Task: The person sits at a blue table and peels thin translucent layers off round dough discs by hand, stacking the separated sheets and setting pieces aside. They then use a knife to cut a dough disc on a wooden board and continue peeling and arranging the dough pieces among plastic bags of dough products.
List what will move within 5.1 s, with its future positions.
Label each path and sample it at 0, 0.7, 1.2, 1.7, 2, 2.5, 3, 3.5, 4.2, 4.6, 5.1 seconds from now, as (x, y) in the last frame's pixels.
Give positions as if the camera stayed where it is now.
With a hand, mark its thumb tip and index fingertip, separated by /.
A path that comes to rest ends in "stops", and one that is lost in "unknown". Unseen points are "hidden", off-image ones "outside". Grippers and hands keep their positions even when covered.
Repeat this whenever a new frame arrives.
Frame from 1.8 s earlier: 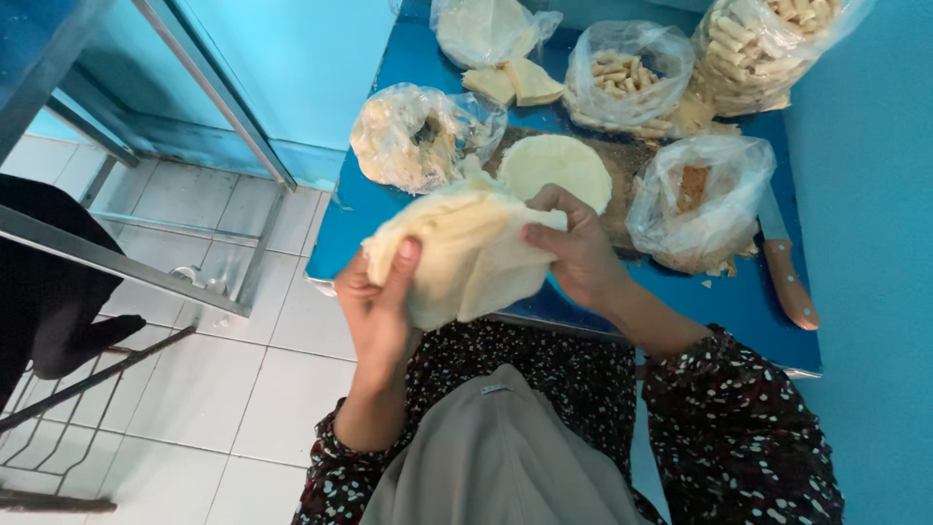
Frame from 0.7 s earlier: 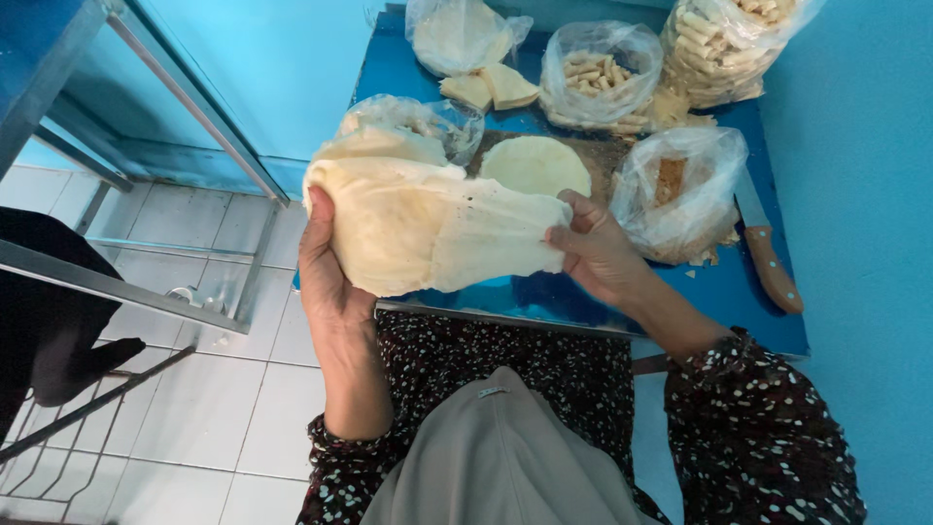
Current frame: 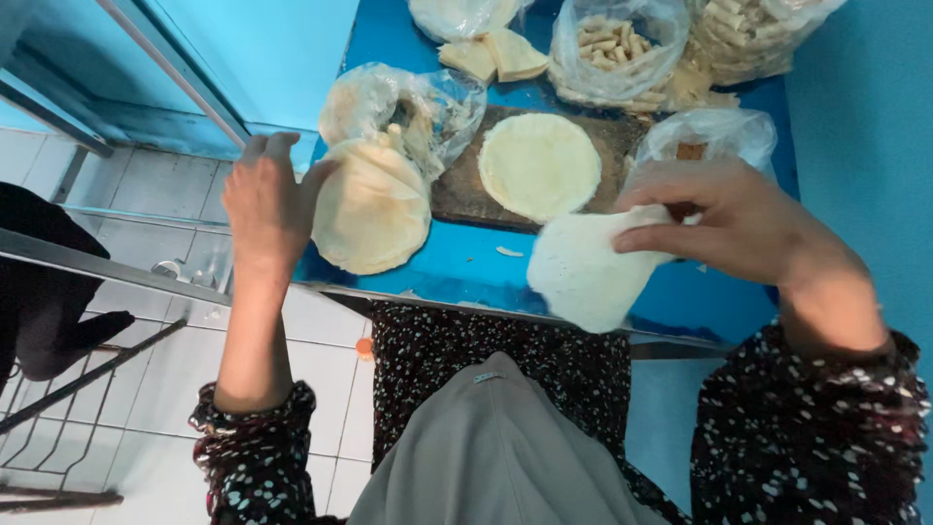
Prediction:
stack of yellowish round dough wrappers: (370, 207) (370, 207) (370, 207) (370, 207) (370, 207) (370, 207) (378, 214) (380, 234) (394, 211) (379, 206) (369, 208)
thin translucent dough sheet: (595, 267) (577, 89) (544, 139) (548, 145) (550, 144) (532, 153) stops
thin translucent dough sheet: hidden hidden hidden hidden hidden hidden hidden (384, 207) (382, 268) (480, 408) (561, 186)
left hand: (337, 162)/(302, 134) (544, 101)/(539, 89) (507, 206)/(508, 193) (508, 233)/(519, 194) (509, 238)/(521, 200) (489, 221)/(482, 182) (352, 198)/(320, 192) (344, 197)/(342, 171) (360, 185)/(377, 183) (352, 169)/(334, 157) (541, 185)/(541, 178)
right hand: (626, 247)/(617, 226) (616, 93)/(616, 81) (585, 199)/(567, 183) (593, 224)/(573, 196) (587, 232)/(572, 202) (577, 211)/(579, 195) (531, 214)/(532, 190) (407, 210)/(411, 191) (398, 315)/(401, 304) (483, 362)/(481, 350) (562, 146)/(553, 148)

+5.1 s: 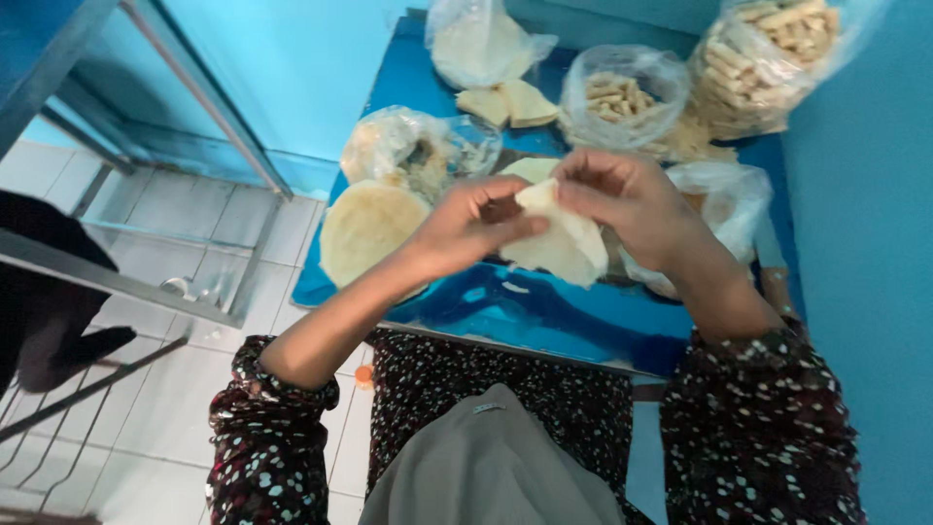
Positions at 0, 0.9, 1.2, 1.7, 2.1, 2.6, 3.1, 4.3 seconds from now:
thin translucent dough sheet: (563, 230) (548, 213) (556, 203) (551, 214) (554, 215) (548, 216) (551, 217) (560, 217)
left hand: (544, 228)/(544, 221) (533, 188)/(536, 167) (525, 184)/(530, 148) (517, 198)/(533, 155) (536, 189)/(551, 138) (534, 177)/(529, 172) (556, 187)/(560, 152) (560, 193)/(551, 183)
right hand: (565, 193)/(556, 194) (578, 189)/(574, 186) (600, 198)/(595, 185) (573, 184)/(577, 178) (570, 186)/(570, 174) (569, 186)/(571, 183) (576, 180)/(578, 173) (594, 196)/(592, 196)

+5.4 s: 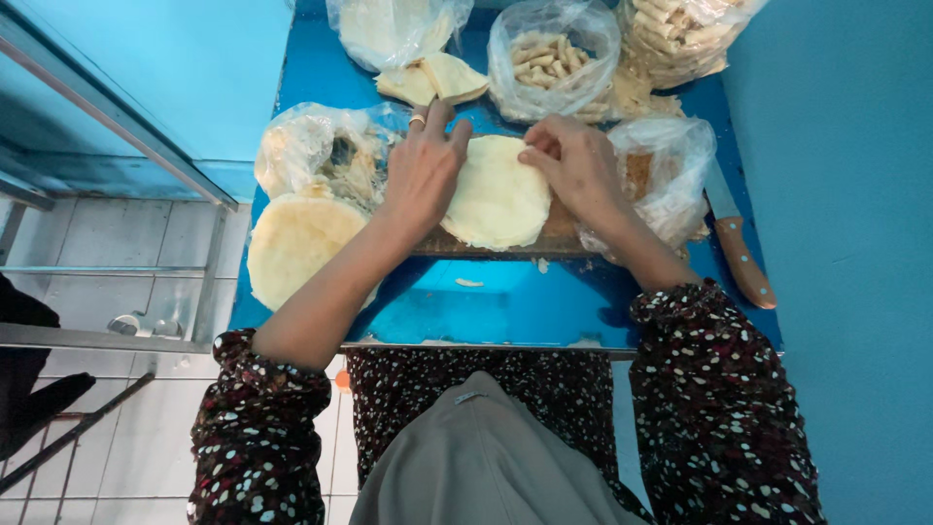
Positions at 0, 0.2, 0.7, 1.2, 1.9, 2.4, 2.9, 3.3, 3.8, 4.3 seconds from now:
stack of yellowish round dough wrappers: (312, 258) (312, 258) (312, 258) (331, 256) (346, 287) (360, 273) (359, 277) (354, 279) (346, 281) (341, 281)
left hand: (456, 146)/(462, 129) (478, 179)/(466, 162) (436, 223)/(426, 195) (312, 241)/(273, 212) (318, 304)/(320, 277) (357, 296)/(354, 270) (379, 300)/(361, 279) (384, 302)/(355, 281) (357, 296)/(341, 269) (351, 298)/(337, 271)
right hand: (522, 158)/(532, 142) (520, 162)/(526, 145) (515, 225)/(510, 214) (480, 267)/(476, 256) (366, 322)/(358, 250) (387, 271)/(375, 253) (396, 272)/(381, 259) (395, 287)/(384, 277) (392, 285)/(382, 287) (401, 233)/(394, 240)

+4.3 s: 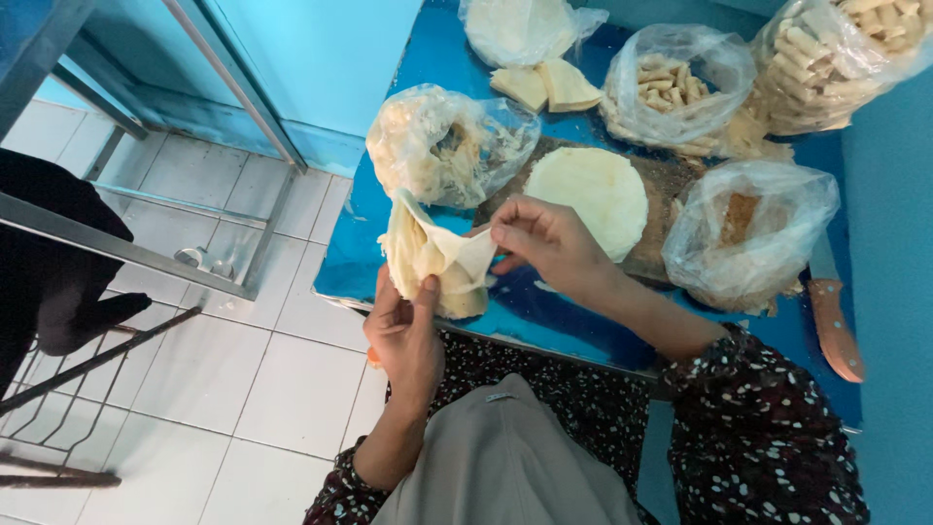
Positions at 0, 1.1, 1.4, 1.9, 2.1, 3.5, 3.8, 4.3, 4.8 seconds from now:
stack of yellowish round dough wrappers: (424, 262) (430, 259) (422, 270) (435, 283) (437, 286) (374, 252) (420, 258) stops
thin translucent dough sheet: (465, 254) (472, 258) (443, 247) (476, 279) (486, 283) (598, 169) (669, 204) (606, 239) (583, 186)
left hand: (432, 281)/(424, 253) (446, 281)/(419, 248) (451, 280)/(411, 243) (439, 285)/(427, 272) (414, 286)/(420, 266) (318, 235)/(333, 217) (406, 222)/(403, 211) (599, 219)/(587, 203) (537, 223)/(550, 203)
right hand: (493, 229)/(484, 234) (492, 245)/(499, 232) (479, 275)/(478, 249) (470, 303)/(465, 237) (473, 278)/(476, 260) (629, 136)/(627, 112) (665, 168)/(659, 150) (633, 215)/(619, 201) (611, 210)/(607, 202)

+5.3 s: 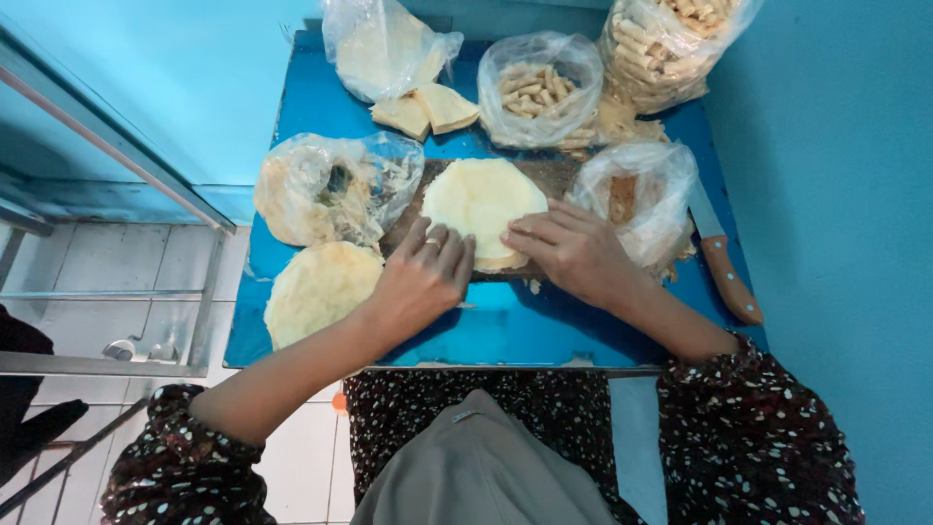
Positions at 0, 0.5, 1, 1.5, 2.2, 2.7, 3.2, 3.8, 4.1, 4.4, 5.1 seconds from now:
knife with wooden handle: (714, 246) (714, 246) (714, 246) (714, 246) (714, 246) (714, 246) (714, 246) (714, 246) (724, 243) (777, 231) (568, 253)
left hand: (451, 268)/(464, 234) (417, 240)/(422, 218) (427, 183)/(430, 172) (438, 203)/(444, 184) (455, 251)/(452, 245) (452, 262)/(446, 251) (460, 234)/(449, 203) (485, 235)/(501, 190) (474, 275)/(484, 242) (472, 266)/(474, 254) (480, 224)/(474, 185)
right hand: (528, 254)/(508, 236) (517, 272)/(503, 245) (509, 276)/(501, 251) (509, 274)/(502, 253) (512, 266)/(509, 250) (510, 267)/(508, 257) (530, 242)/(528, 232) (689, 264)/(701, 222) (718, 251)/(729, 225) (773, 241)/(801, 213) (585, 285)/(588, 241)

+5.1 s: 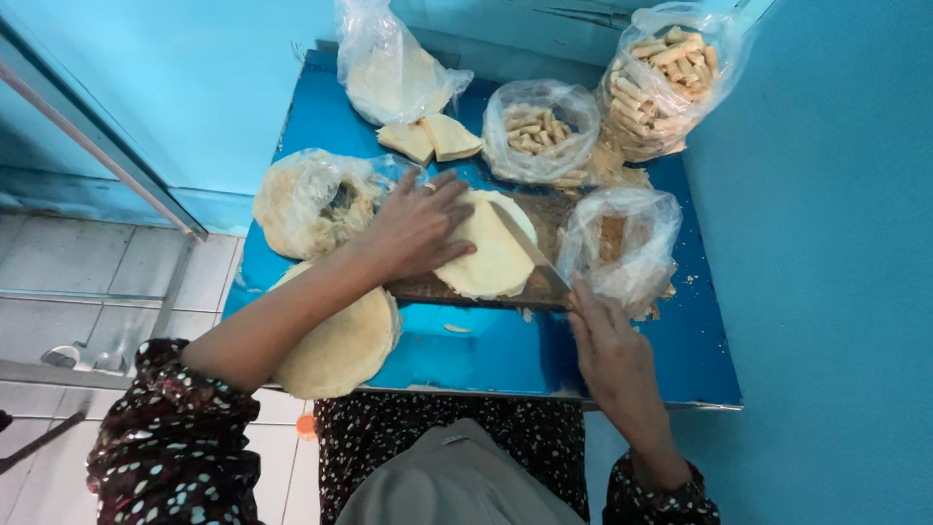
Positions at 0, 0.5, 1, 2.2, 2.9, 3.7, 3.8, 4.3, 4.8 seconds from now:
knife with wooden handle: (561, 284) (519, 253) (480, 258) (518, 256) stops
left hand: (471, 250)/(468, 212) (475, 259)/(466, 190) (457, 277)/(464, 177) (436, 234)/(457, 183) (421, 280)/(499, 225) (415, 272)/(503, 210) (419, 277)/(497, 226) (418, 281)/(495, 236) (425, 276)/(501, 231)
right hand: (570, 315)/(575, 274) (568, 313)/(576, 269) (524, 335)/(535, 282) (510, 353)/(524, 299) (505, 352)/(514, 303) (503, 355)/(513, 306) (504, 355)/(513, 307) (506, 352)/(513, 307) (504, 342)/(512, 298)

